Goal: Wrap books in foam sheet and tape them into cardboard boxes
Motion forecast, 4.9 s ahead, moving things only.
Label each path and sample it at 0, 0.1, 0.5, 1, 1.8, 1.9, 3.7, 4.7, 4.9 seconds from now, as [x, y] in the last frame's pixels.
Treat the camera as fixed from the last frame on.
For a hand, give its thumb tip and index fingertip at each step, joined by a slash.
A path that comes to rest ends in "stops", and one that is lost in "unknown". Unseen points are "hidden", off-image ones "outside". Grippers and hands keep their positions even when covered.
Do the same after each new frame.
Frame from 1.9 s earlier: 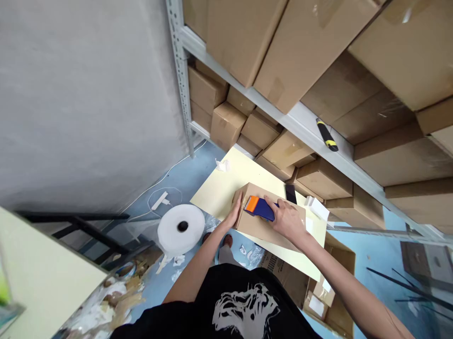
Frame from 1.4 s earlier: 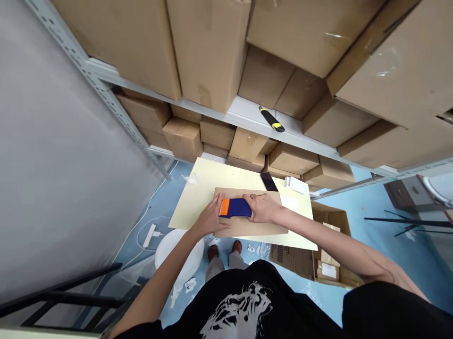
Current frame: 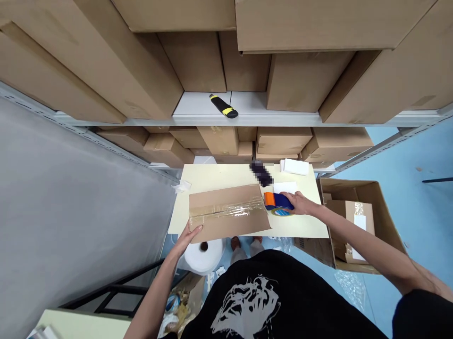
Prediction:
small cardboard box: [228, 213] [228, 217] [238, 210] [218, 225] [216, 215] [217, 211] [221, 203] [221, 210] [219, 211]
blue and orange tape dispenser: [278, 202] [278, 209] [281, 205] [192, 201] [205, 212] [224, 227] [259, 241] [276, 256] [262, 243]
left hand: [202, 225]/[199, 214] [201, 226]/[201, 216] [204, 216]/[209, 216] [180, 206]/[181, 197] [185, 199]/[189, 191] [186, 199]/[191, 191] [262, 160]/[260, 159] [203, 190]/[199, 192] [203, 192]/[199, 192]
right hand: [288, 210]/[280, 196] [286, 215]/[278, 202] [288, 215]/[285, 190] [188, 209]/[202, 188] [207, 235]/[208, 202] [228, 245]/[227, 211] [270, 265]/[261, 234] [283, 273]/[276, 250] [272, 263]/[264, 242]

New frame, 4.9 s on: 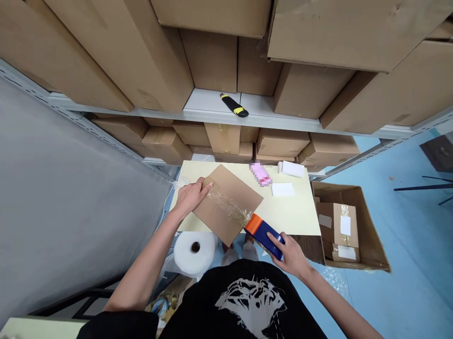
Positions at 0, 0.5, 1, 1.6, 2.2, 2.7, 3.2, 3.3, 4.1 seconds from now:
small cardboard box: [226, 203] [235, 201] [233, 209] [234, 198] [239, 198] [238, 198] [239, 199] [244, 202] [236, 199]
blue and orange tape dispenser: [265, 235] [270, 221] [218, 184] [260, 214] [286, 240] [276, 233] [288, 230] [289, 225] [244, 194]
left hand: [211, 184]/[205, 186] [221, 171]/[219, 181] [201, 180]/[205, 175] [207, 184]/[206, 175] [207, 184]/[207, 175] [204, 179]/[206, 175] [201, 185]/[205, 180] [207, 184]/[209, 183] [212, 188]/[206, 178]
right hand: [275, 254]/[268, 234] [277, 237]/[271, 211] [222, 193]/[221, 178] [267, 227]/[259, 204] [298, 255]/[286, 233] [286, 247]/[277, 230] [299, 244]/[287, 230] [298, 238]/[286, 221] [253, 211]/[241, 190]

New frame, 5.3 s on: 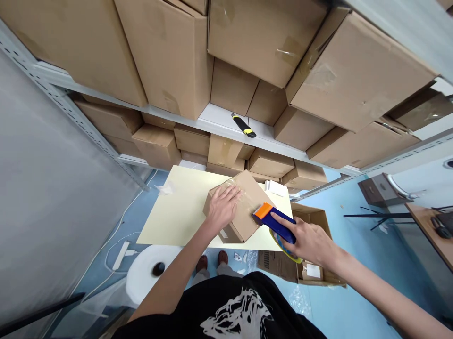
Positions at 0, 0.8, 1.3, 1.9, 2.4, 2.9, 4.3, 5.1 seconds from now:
small cardboard box: [238, 207] [238, 211] [240, 211] [239, 204] [245, 199] [250, 197] [227, 212] [217, 216]
blue and orange tape dispenser: [276, 224] [293, 226] [289, 227] [388, 292] [290, 226] [275, 223] [268, 240] [268, 240]
left hand: [237, 201]/[243, 191] [259, 201]/[264, 200] [263, 206]/[259, 209] [261, 199]/[258, 200] [268, 203]/[279, 195] [258, 183]/[254, 168] [232, 251]/[238, 231] [214, 217]/[201, 205]
right hand: [284, 236]/[274, 212] [297, 236]/[288, 215] [292, 235]/[285, 221] [349, 261]/[349, 257] [293, 232]/[297, 220] [277, 231]/[281, 219] [256, 213]/[249, 219] [243, 209]/[237, 209]

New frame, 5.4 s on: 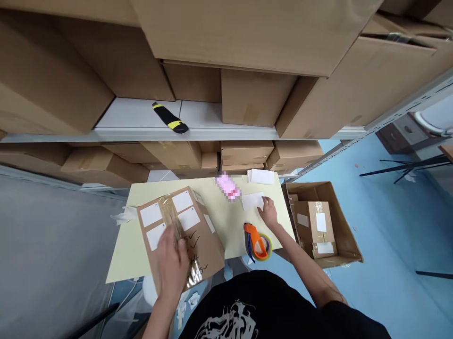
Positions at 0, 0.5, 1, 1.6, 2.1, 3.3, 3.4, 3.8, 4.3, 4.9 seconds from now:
white label backing strip: [253, 201] [252, 201] [255, 198] [240, 206] [245, 208] [255, 211] [254, 212] [254, 210] [253, 212] [257, 200]
left hand: [183, 241]/[176, 223] [248, 211]/[251, 208] [253, 205]/[255, 205] [229, 203]/[230, 206] [232, 206]/[234, 192] [248, 206]/[251, 204] [248, 207]/[251, 206] [249, 203]/[249, 201] [248, 203]/[251, 204] [192, 240]/[191, 243]
right hand: [258, 207]/[260, 198] [264, 194]/[265, 192] [266, 193]/[263, 195] [252, 199]/[248, 193] [248, 198]/[245, 199] [251, 201]/[252, 196] [251, 203]/[251, 198] [251, 200]/[252, 195] [251, 201]/[253, 197] [255, 189]/[255, 186]

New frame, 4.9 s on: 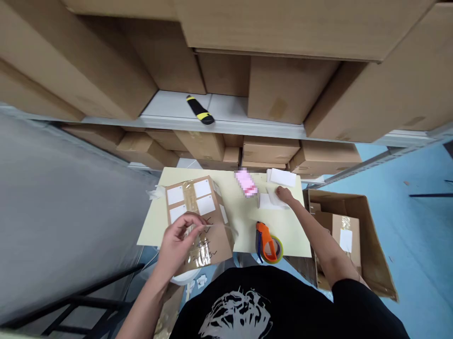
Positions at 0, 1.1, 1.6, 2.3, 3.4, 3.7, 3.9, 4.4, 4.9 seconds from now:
small cardboard box: [198, 221] [198, 221] [198, 221] [189, 233] [182, 229] [215, 245] [347, 260] [373, 234] [360, 244]
white shipping label: [205, 225] [190, 214] [193, 213] [189, 214] [185, 213] [223, 221] [361, 247] [360, 240] [359, 236]
left hand: [202, 223]/[201, 226] [177, 199]/[176, 200] [176, 200]/[179, 199] [174, 206]/[174, 192] [174, 240]/[173, 224] [192, 271]/[187, 235] unknown
right hand: [271, 188]/[272, 186] [198, 219]/[201, 223] [203, 216]/[203, 219] [194, 212]/[198, 204] [206, 227]/[217, 216] [258, 273]/[270, 241] [411, 319]/[405, 280] [384, 247]/[381, 242] [330, 258]/[319, 247]

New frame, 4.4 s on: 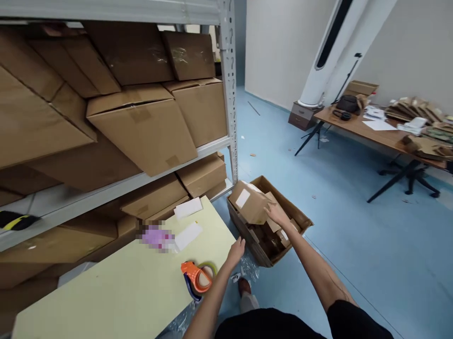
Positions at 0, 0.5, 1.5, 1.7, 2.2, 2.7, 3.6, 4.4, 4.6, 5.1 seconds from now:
small cardboard box: [251, 203] [244, 218] hidden hidden hidden hidden hidden hidden hidden hidden
white shipping label: [221, 221] [241, 213] hidden hidden hidden hidden hidden hidden hidden hidden
orange book: hidden hidden hidden hidden hidden hidden hidden outside [95, 338] [98, 338]
right hand: [261, 206]/[262, 204] [232, 245]/[230, 243] unknown

